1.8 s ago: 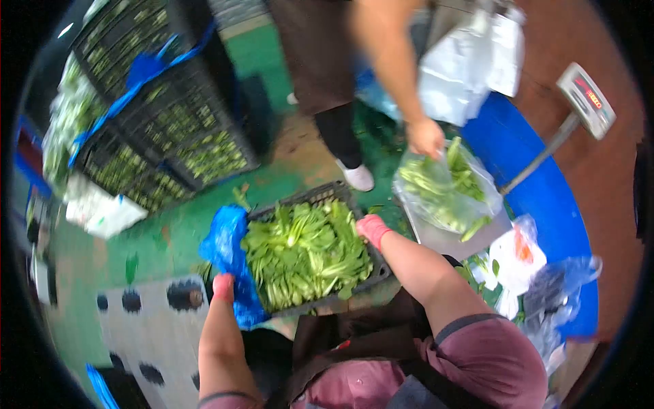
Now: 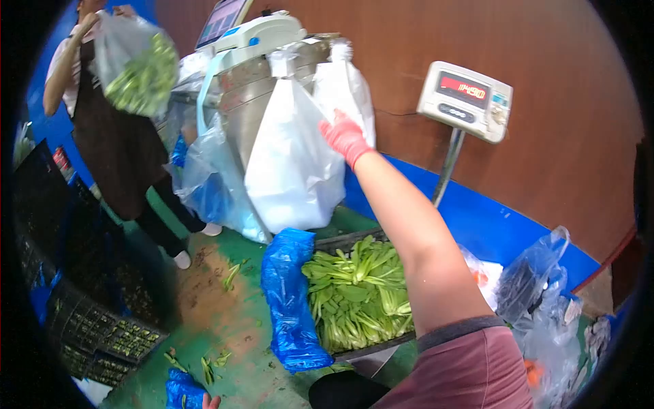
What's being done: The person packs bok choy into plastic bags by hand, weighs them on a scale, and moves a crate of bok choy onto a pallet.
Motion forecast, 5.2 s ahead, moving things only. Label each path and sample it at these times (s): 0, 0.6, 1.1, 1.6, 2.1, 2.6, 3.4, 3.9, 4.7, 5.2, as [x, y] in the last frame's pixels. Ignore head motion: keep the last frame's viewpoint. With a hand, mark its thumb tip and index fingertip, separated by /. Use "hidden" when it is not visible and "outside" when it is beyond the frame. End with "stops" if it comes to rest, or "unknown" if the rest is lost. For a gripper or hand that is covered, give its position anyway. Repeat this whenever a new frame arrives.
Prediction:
clear plastic bag: hidden hidden [347, 109] [346, 104] [337, 112] [194, 359] outside outside outside outside
left hand: outside/[216, 398] outside outside/[211, 404] outside outside/[201, 401] [184, 373]/[191, 365] outside outside outside outside
right hand: [321, 122]/[336, 111] [347, 101]/[357, 98] [348, 119]/[358, 110] [357, 111]/[367, 105] [336, 134]/[349, 131] outside outside outside [183, 406]/[204, 400] [380, 283]/[409, 256]

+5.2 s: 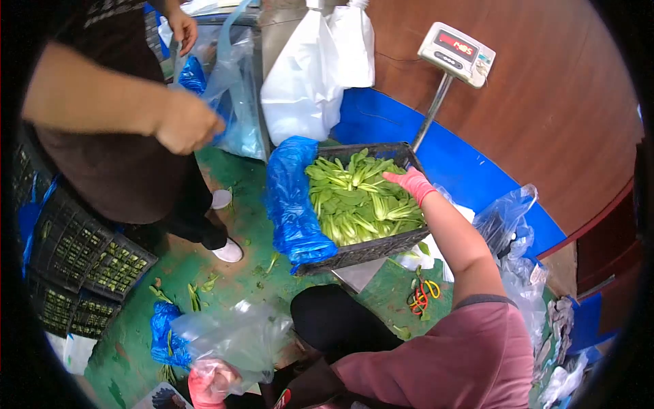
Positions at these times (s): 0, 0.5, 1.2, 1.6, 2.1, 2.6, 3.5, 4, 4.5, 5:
clear plastic bag: [237, 337] [259, 327] [265, 320] [267, 321] [269, 318] [262, 321] [267, 327] [240, 254] [244, 234] [239, 231]
bunch of bok choy: [388, 194] [388, 194] [382, 192] [382, 191] [385, 185] [387, 149] [359, 188] [409, 121] [427, 111] [355, 194]
left hand: [213, 375]/[215, 368] [209, 352]/[218, 342] [228, 354]/[234, 344] [234, 350]/[243, 343] [234, 343]/[246, 337] [226, 347]/[236, 339] [237, 367]/[241, 340] [280, 330]/[280, 325] [282, 334]/[279, 323] [270, 334]/[277, 313]
right hand: [379, 179]/[401, 165] [377, 188]/[406, 189] [378, 189]/[397, 185] [378, 188]/[392, 183] [389, 187]/[403, 168] [398, 157]/[406, 131] [373, 199]/[374, 165] [417, 121]/[414, 106] [441, 102]/[432, 92] [357, 199]/[371, 166]

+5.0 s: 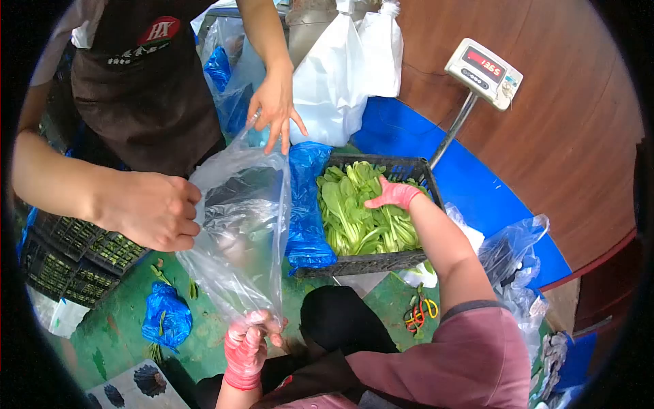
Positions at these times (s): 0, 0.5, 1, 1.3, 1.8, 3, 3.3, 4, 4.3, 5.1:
clear plastic bag: [240, 230] [240, 226] [237, 231] [234, 235] [186, 300] [225, 371] [208, 378] [208, 392] [227, 386] [221, 382]
bunch of bok choy: [366, 204] [410, 183] [457, 152] [390, 138] [225, 269] [219, 373] [202, 378] [208, 392] [227, 386] [218, 380]
left hand: [255, 333]/[265, 315] [263, 336]/[270, 319] [257, 330]/[269, 317] [257, 323]/[281, 317] [210, 393]/[218, 364] [226, 353]/[210, 332] [219, 361]/[208, 341] [171, 374]/[182, 350] [197, 388]/[207, 389] outside
right hand: [366, 211]/[385, 178] [419, 180]/[412, 169] [470, 133]/[455, 128] [430, 107]/[390, 99] [215, 274]/[231, 250] [228, 360]/[219, 335] [212, 382]/[191, 343] [199, 377]/[194, 374] [216, 353]/[215, 347] [225, 366]/[213, 354]

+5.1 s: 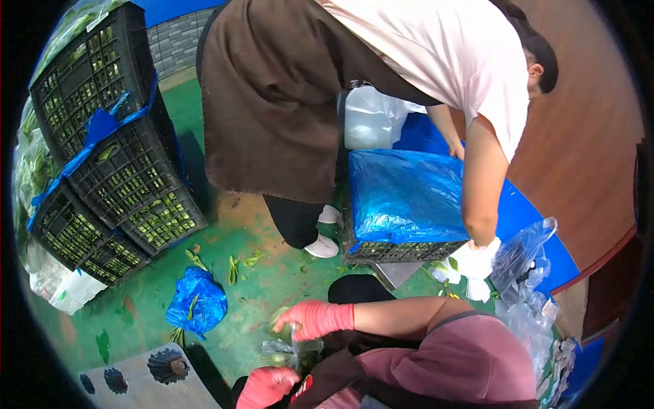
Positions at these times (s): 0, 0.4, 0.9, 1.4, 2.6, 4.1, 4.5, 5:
clear plastic bag: [289, 346] [270, 346] [491, 275] [515, 251] [503, 259] [494, 264] [497, 242] [431, 212]
bunch of bok choy: [286, 344] [270, 346] [488, 275] [510, 253] [500, 263] [492, 266] [496, 245] [431, 215]
left hand: [295, 378]/[295, 378] [274, 354]/[277, 341] [235, 291]/[246, 284] [243, 290]/[250, 286] [244, 290]/[251, 288] [245, 291]/[251, 287] [244, 290]/[251, 287] [248, 294]/[251, 292]
right hand: [293, 330]/[279, 319] [329, 342]/[313, 329] [601, 194]/[587, 199] [550, 210]/[549, 218] [541, 225]/[538, 233] [536, 227]/[533, 235] [524, 195]/[521, 202] [436, 204]/[439, 202]

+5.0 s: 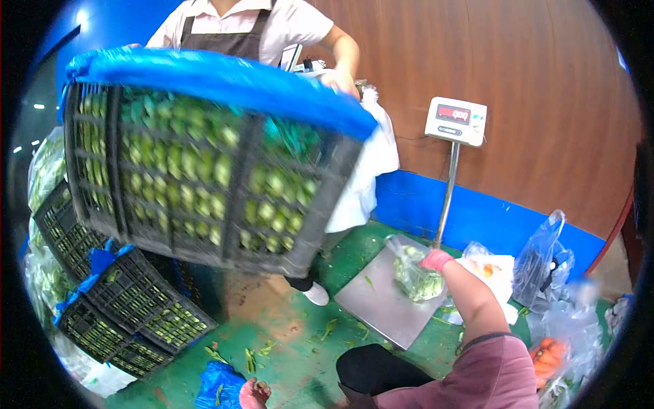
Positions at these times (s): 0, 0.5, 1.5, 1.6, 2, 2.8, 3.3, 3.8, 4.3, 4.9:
left hand: [252, 383]/[255, 381] [251, 385]/[252, 385] outside unknown
right hand: [420, 262]/[425, 258] [306, 363]/[292, 351] outside unknown

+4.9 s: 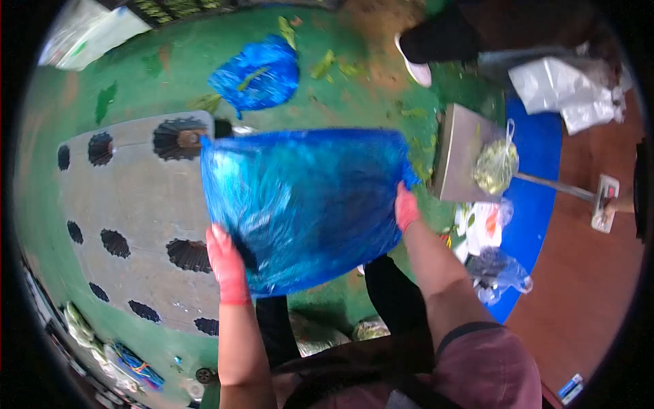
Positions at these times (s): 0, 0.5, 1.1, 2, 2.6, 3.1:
black crate of bok choy: [307, 208] [374, 149] [382, 147] stops
blue plastic crate cover: [307, 208] [381, 145] [390, 143] [373, 122] [312, 135] [358, 130]
left hand: [216, 228]/[208, 221] [302, 131]/[287, 133] [416, 208]/[425, 195] [428, 133]/[399, 110] [256, 177]/[257, 163] [320, 170]/[314, 146]
right hand: [401, 182]/[393, 185] [454, 147]/[449, 153] [467, 154]/[449, 156] [414, 62]/[408, 62] [458, 200]/[462, 189] [563, 128]/[565, 127]

